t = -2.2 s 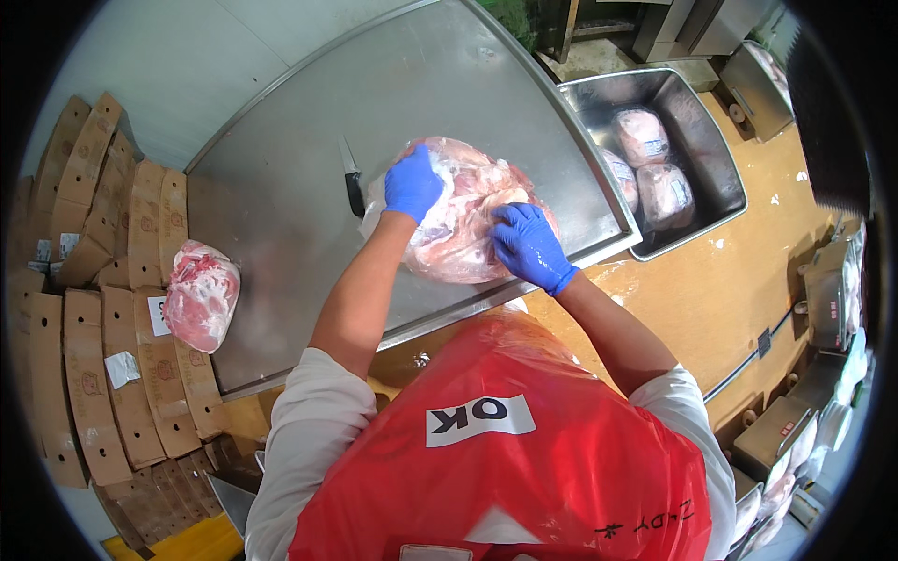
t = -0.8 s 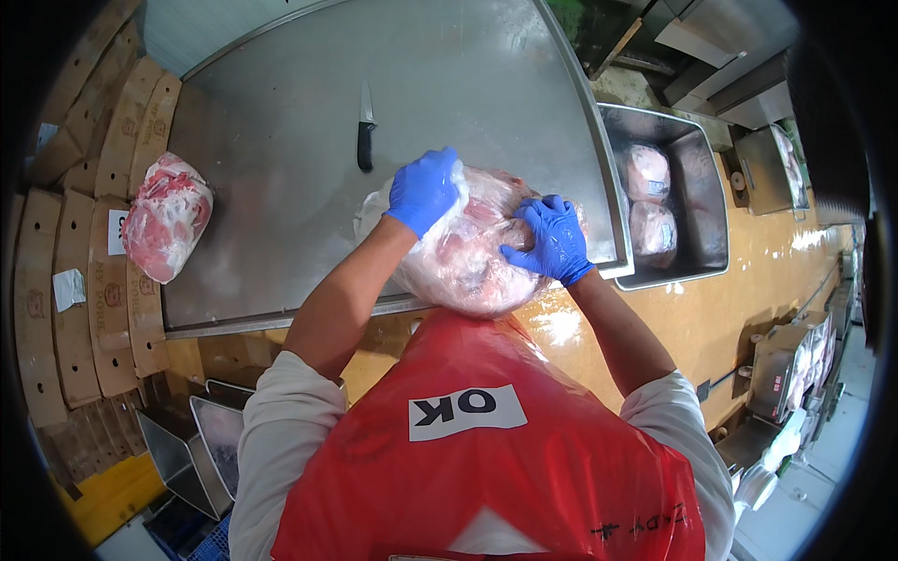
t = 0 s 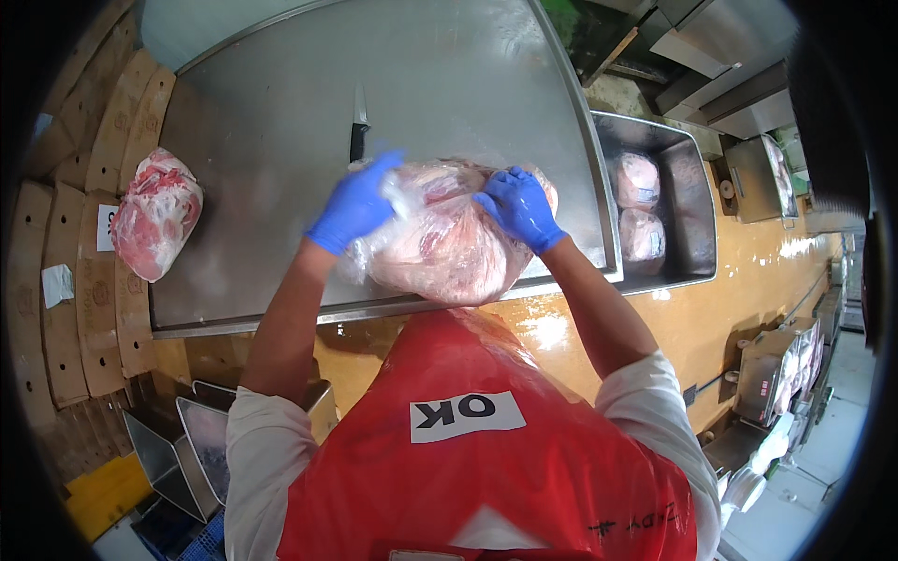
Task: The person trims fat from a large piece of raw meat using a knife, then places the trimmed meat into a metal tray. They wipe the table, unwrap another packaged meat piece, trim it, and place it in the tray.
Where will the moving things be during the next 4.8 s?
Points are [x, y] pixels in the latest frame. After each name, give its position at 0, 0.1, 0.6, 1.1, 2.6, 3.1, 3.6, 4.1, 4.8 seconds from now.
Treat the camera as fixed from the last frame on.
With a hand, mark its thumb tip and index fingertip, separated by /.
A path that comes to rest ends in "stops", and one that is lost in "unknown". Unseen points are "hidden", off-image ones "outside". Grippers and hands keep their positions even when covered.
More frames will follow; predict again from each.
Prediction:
large raw pork leg: [449, 231] [449, 231] [461, 234] [441, 227] [462, 214] [464, 207] [446, 202] [427, 219] [442, 200]
clear plastic meat wrapper: [446, 236] [445, 249] [460, 274] [459, 243] [521, 237] [526, 242] [515, 241] [502, 240] [512, 236]
white cloth pad: [397, 196] [400, 251] [390, 287] [407, 308] [423, 276] [416, 269] [457, 252] [477, 253] [437, 243]
left hand: [385, 197]/[398, 155] [388, 239]/[410, 199] [399, 273]/[392, 232] [416, 305]/[413, 278] [425, 271]/[426, 230] [405, 249]/[419, 216] [441, 255]/[459, 210] [481, 251]/[482, 218] [414, 234]/[430, 195]
right hand: [478, 199]/[487, 196] [497, 239]/[508, 234] [533, 246]/[542, 211] [491, 144]/[483, 145] [528, 164]/[540, 157] [543, 214]/[544, 211] [517, 198]/[514, 192] [511, 220]/[500, 220] [549, 212]/[550, 201]

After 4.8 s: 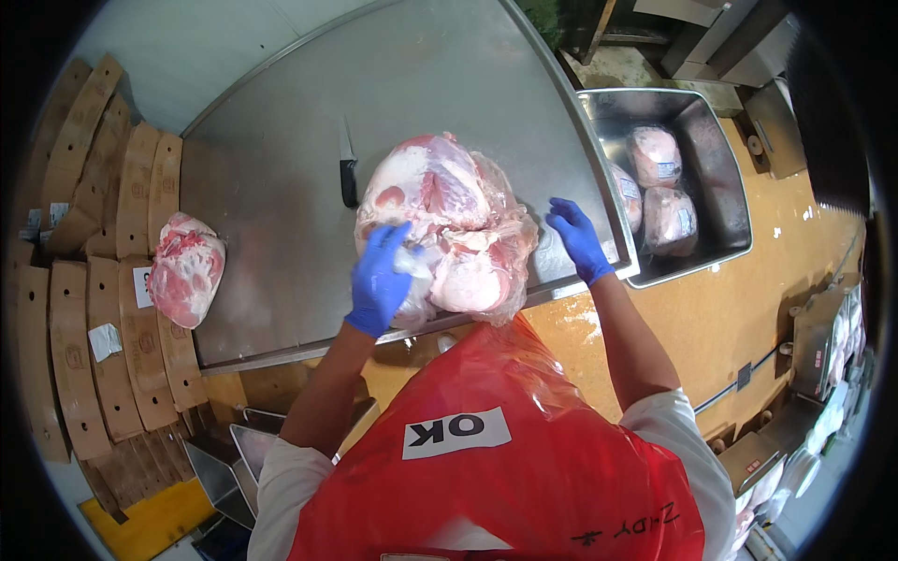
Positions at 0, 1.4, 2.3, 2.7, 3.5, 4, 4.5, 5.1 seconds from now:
large raw pork leg: [442, 217] [429, 223] [428, 231] [430, 229] [430, 232] [425, 248] [439, 249] [443, 257]
clear plastic meat wrapper: [514, 245] [512, 246] [542, 258] [540, 259] [547, 223] stops
white cloth pad: [413, 273] [475, 290] [458, 289] [299, 293] [339, 274] stops
left hand: [400, 263]/[407, 224] [464, 283]/[474, 236] [460, 280]/[454, 238] [274, 283]/[270, 275] [341, 227]/[357, 227] [353, 223]/[374, 216] [359, 243]/[373, 239] [377, 182]/[396, 185]
right hand: [547, 215]/[550, 201] [493, 249]/[494, 254] [608, 241]/[603, 238] [582, 242]/[586, 246] [515, 233]/[512, 229] [496, 223]/[500, 229] [509, 212]/[510, 215] [532, 251]/[500, 258]

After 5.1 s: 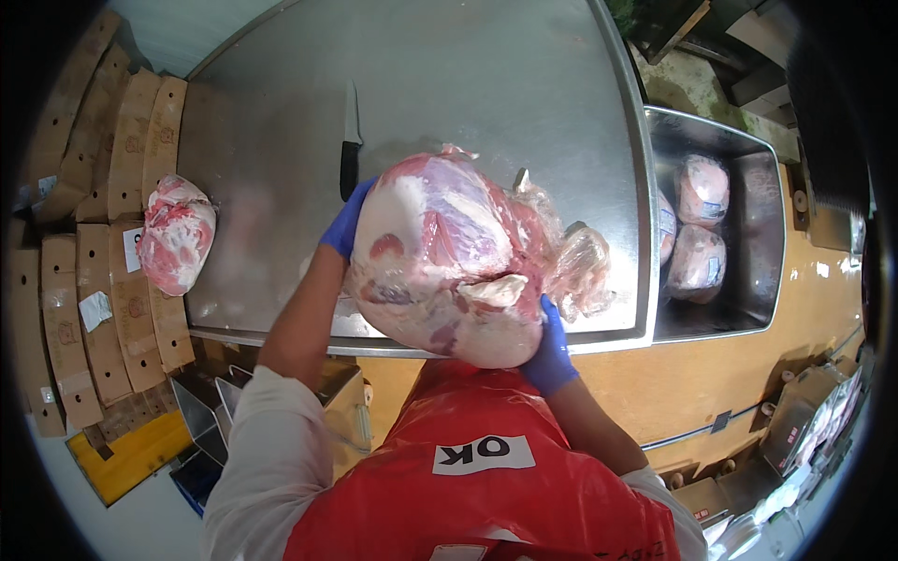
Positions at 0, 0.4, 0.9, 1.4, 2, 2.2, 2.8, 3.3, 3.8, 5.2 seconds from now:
large raw pork leg: [449, 259] [489, 271] [498, 262] [417, 278] [284, 450] [284, 450] [284, 450] hidden hidden hidden
clear plastic meat wrapper: [572, 264] [572, 264] [572, 264] [572, 264] [572, 264] [572, 264] [491, 240] [457, 259] [422, 263] [440, 226]
white cloth pad: [337, 297] [337, 297] [337, 297] [337, 297] [337, 297] [337, 297] [347, 271] [437, 230] [421, 231] [412, 245]
left hand: [381, 177]/[405, 181] [403, 241]/[417, 223] [374, 249]/[399, 236] [282, 387]/[289, 361] [333, 507]/[332, 480] [328, 470]/[332, 450] [365, 269]/[335, 239] [468, 316]/[462, 277] [375, 275]/[380, 287] [329, 314]/[308, 297]
right hand: [545, 297]/[508, 292] [603, 249]/[571, 241] [556, 277]/[568, 240] [446, 317]/[430, 248] [271, 522]/[262, 494] [368, 398]/[357, 360] [570, 274]/[603, 240] [427, 284]/[419, 271] [424, 297]/[417, 232] [427, 250]/[419, 224]

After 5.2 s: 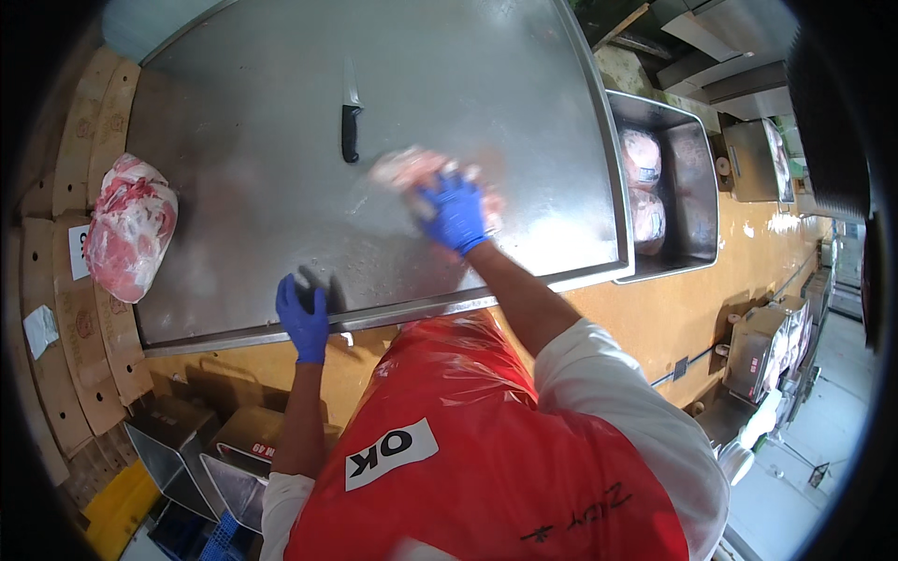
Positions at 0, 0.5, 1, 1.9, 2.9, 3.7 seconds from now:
clear plastic meat wrapper: [435, 189] [567, 193] [500, 103] [577, 271] [369, 232] [623, 281]
white cloth pad: [421, 201] [549, 197] [463, 92] [559, 241] hidden hidden
left hand: [318, 292]/[293, 276] [306, 282]/[274, 281] [299, 286]/[268, 283] [311, 281]/[280, 274] [362, 260]/[380, 187] [632, 266]/[632, 250]
right hand: [423, 213]/[416, 186] [543, 208]/[550, 180] [452, 127]/[460, 86] [551, 249]/[564, 220] [592, 425]/[590, 429] [510, 457]/[508, 457]

